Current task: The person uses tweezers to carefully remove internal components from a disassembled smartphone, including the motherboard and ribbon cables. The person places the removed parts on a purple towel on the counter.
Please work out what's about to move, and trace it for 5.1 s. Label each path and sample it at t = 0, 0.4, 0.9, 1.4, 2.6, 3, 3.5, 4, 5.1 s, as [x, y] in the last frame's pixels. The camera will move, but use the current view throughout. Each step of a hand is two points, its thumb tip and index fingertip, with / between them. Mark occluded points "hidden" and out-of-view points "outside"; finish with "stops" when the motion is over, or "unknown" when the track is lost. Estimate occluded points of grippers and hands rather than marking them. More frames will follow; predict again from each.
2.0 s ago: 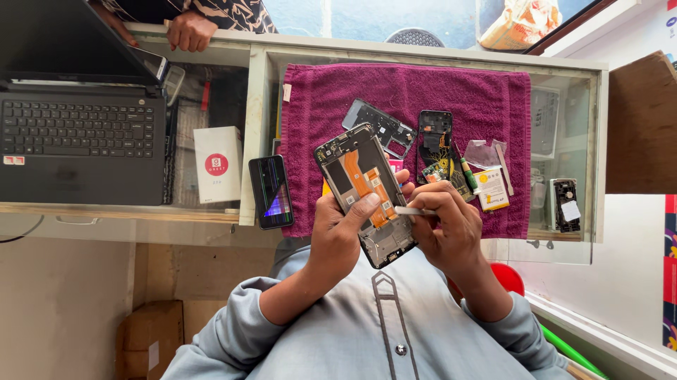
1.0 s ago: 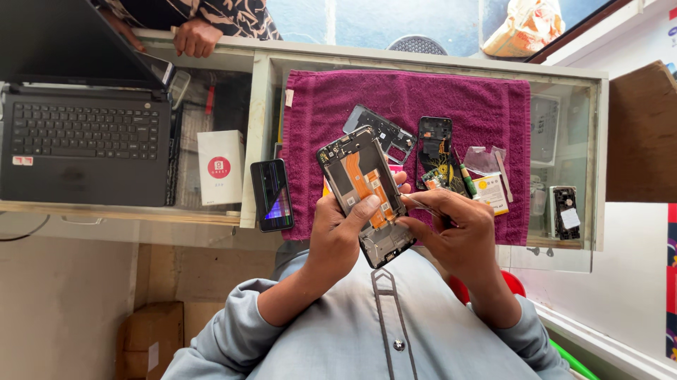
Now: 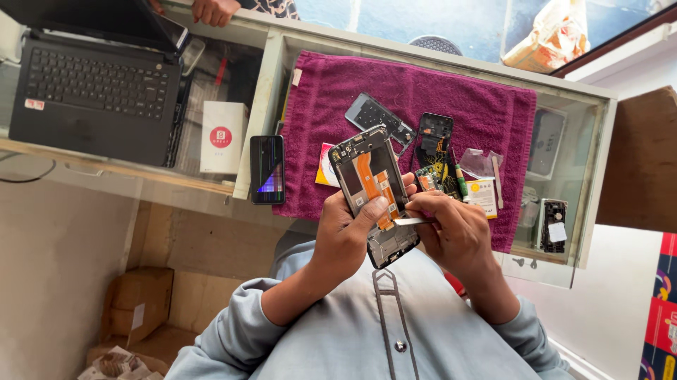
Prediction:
disassembled smartphone frame with orange ribbon cables: [376, 196] [379, 204] [378, 197] [371, 188] [370, 177] [377, 182] [374, 182] [366, 181] [371, 188]
metal tweezers: [419, 221] [415, 206] [417, 192] [430, 193] [428, 178] [430, 177] [424, 193] [441, 184] [478, 229]
left hand: [383, 197]/[402, 178] [386, 206]/[403, 191] [384, 199]/[391, 194] [376, 189]/[392, 172] [381, 181]/[396, 159] [387, 185]/[399, 165] [380, 183]/[396, 160] [392, 186]/[390, 164] [393, 204]/[391, 185]
right hand: [412, 213]/[415, 203] [410, 209]/[411, 200] [409, 197]/[409, 186] [400, 202]/[404, 185] [398, 194]/[410, 170] [411, 178]/[408, 172] [399, 192]/[409, 178] [412, 193]/[410, 188] [458, 221]/[455, 212]

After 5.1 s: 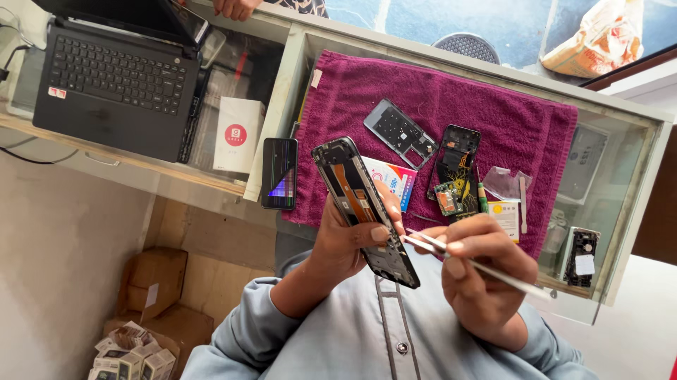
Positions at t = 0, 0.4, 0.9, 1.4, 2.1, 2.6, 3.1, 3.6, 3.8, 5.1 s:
disassembled smartphone frame with orange ribbon cables: [366, 212] [360, 212] [352, 208] [356, 201] [347, 199] [344, 197] [358, 192] [354, 181] [349, 178] [365, 211]
metal tweezers: [476, 266] [469, 285] [452, 279] [446, 263] [435, 248] [485, 211] [441, 193] [472, 148] [445, 136] [484, 259]
left hand: [387, 232]/[387, 210] [387, 232]/[383, 210] [375, 222]/[373, 207] [372, 210]/[378, 195] [362, 202]/[371, 190] [366, 199]/[371, 184] [381, 193]/[382, 182] [363, 175]/[374, 165] [357, 169]/[373, 163] [379, 214]/[391, 207]
right hand: [455, 255]/[454, 244] [440, 259]/[441, 253] [423, 250]/[429, 249] [420, 238]/[425, 235] [409, 230]/[415, 222] [483, 189]/[461, 197] [393, 201]/[397, 190] [436, 156]/[437, 153] [427, 144]/[426, 139] [454, 245]/[450, 232]

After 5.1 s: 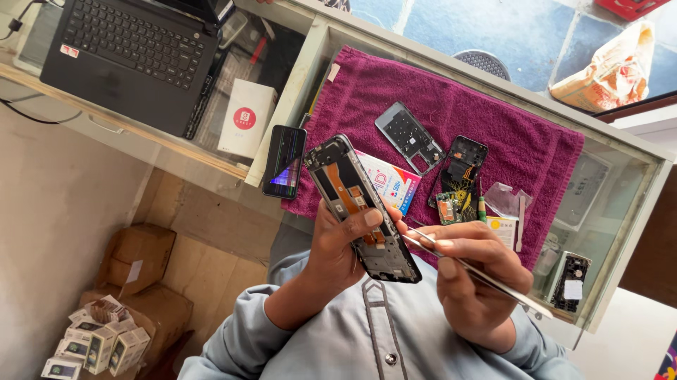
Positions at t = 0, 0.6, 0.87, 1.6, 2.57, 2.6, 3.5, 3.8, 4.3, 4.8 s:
metal tweezers: [474, 272] [476, 278] [468, 275] [449, 269] [442, 270] [441, 270] [438, 268] [439, 270] [437, 268] [435, 264]
right hand: [445, 255]/[443, 241] [431, 248]/[436, 244] [427, 247]/[430, 243] [414, 241]/[419, 238] [408, 240]/[414, 238] [407, 239]/[413, 237] stops

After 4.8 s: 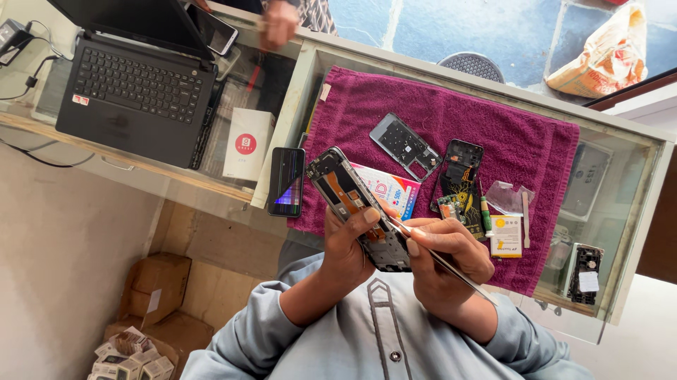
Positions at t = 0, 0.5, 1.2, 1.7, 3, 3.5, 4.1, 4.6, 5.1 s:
disassembled smartphone frame with orange ribbon cables: [363, 210] [366, 210] [383, 216] [384, 217] [361, 189] [346, 185] [339, 178] stops
metal tweezers: [442, 261] [449, 260] [469, 253] [501, 258] [487, 270] [428, 265] [408, 271] [408, 264] [406, 257]
left hand: [373, 211]/[383, 209] [377, 213]/[387, 209] [395, 212]/[412, 199] [395, 211]/[411, 188] [356, 189]/[383, 152] [346, 187]/[374, 159] [341, 180]/[370, 155] stops
right hand: [411, 235]/[416, 234] [418, 239]/[422, 235] [446, 223]/[447, 214] [488, 226]/[461, 206] [470, 224]/[467, 213] [405, 236]/[414, 228] [382, 226]/[387, 221] [380, 221]/[384, 220] [376, 215]/[379, 215]

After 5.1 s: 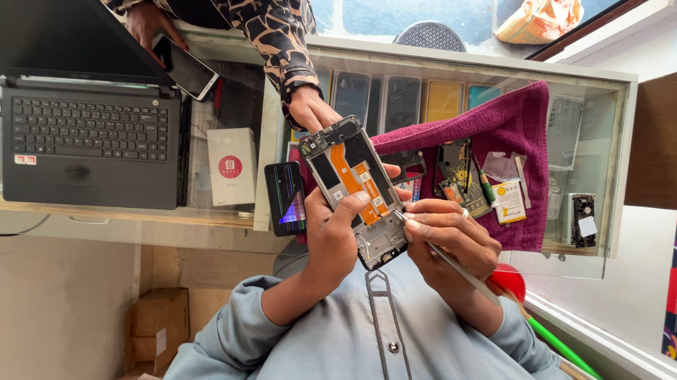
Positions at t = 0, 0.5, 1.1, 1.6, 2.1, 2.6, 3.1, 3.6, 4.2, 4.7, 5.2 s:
disassembled smartphone frame with orange ribbon cables: [358, 193] [358, 195] [359, 193] [364, 196] [364, 198] [364, 196] [377, 204] [392, 206] [417, 208] [437, 213] [443, 217]
metal tweezers: [449, 260] [444, 259] [448, 254] [450, 255] [444, 259] [447, 258] [480, 242] [466, 253] [505, 264] [556, 256] [563, 264]
left hand: [361, 197]/[381, 166] [361, 199]/[379, 166] [365, 199]/[379, 165] [373, 200]/[385, 167] [375, 205]/[366, 157] [373, 203]/[365, 150] [381, 205]/[391, 157] [396, 210]/[403, 167] [418, 212]/[433, 174] [438, 216]/[454, 173] [445, 219]/[458, 179]
right hand: [405, 222]/[411, 223] [404, 222]/[413, 223] [408, 218]/[417, 220] [412, 221]/[423, 222] [405, 218]/[419, 223] [412, 219]/[423, 222] [450, 213]/[458, 212] [442, 209]/[449, 209] [484, 224]/[485, 215] [534, 216]/[534, 212] [568, 240]/[516, 226]

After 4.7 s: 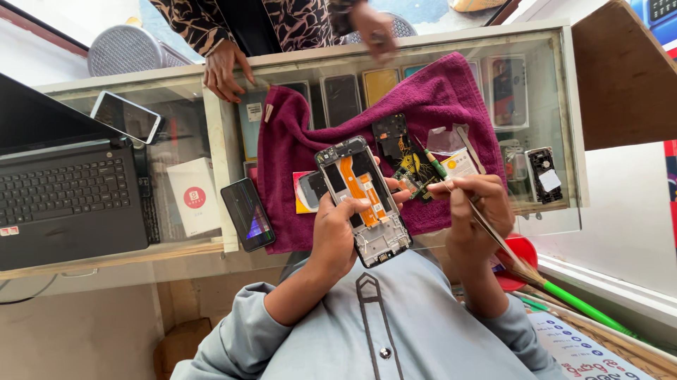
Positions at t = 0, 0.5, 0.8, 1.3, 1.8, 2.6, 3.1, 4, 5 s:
disassembled smartphone frame with orange ribbon cables: [364, 202] [371, 204] [366, 203] [354, 189] [395, 250] [362, 237] [370, 231] stops
metal tweezers: [482, 221] [486, 228] [468, 221] [434, 228] [447, 221] [476, 208] [460, 248] [444, 239] [449, 235]
left hand: [362, 205]/[375, 159] [369, 206]/[380, 164] [367, 205]/[375, 156] [314, 190]/[337, 146] [377, 221]/[422, 224] [367, 230]/[385, 201] [365, 226]/[374, 196] [374, 225]/[385, 205] [375, 228]/[387, 216]
right hand: [455, 185]/[455, 181] [481, 203]/[440, 198] [447, 192]/[428, 188] [421, 203]/[410, 207] [408, 177]/[414, 196] [452, 211]/[449, 206] [412, 220]/[423, 215] [407, 212]/[412, 208] [405, 214]/[416, 209]

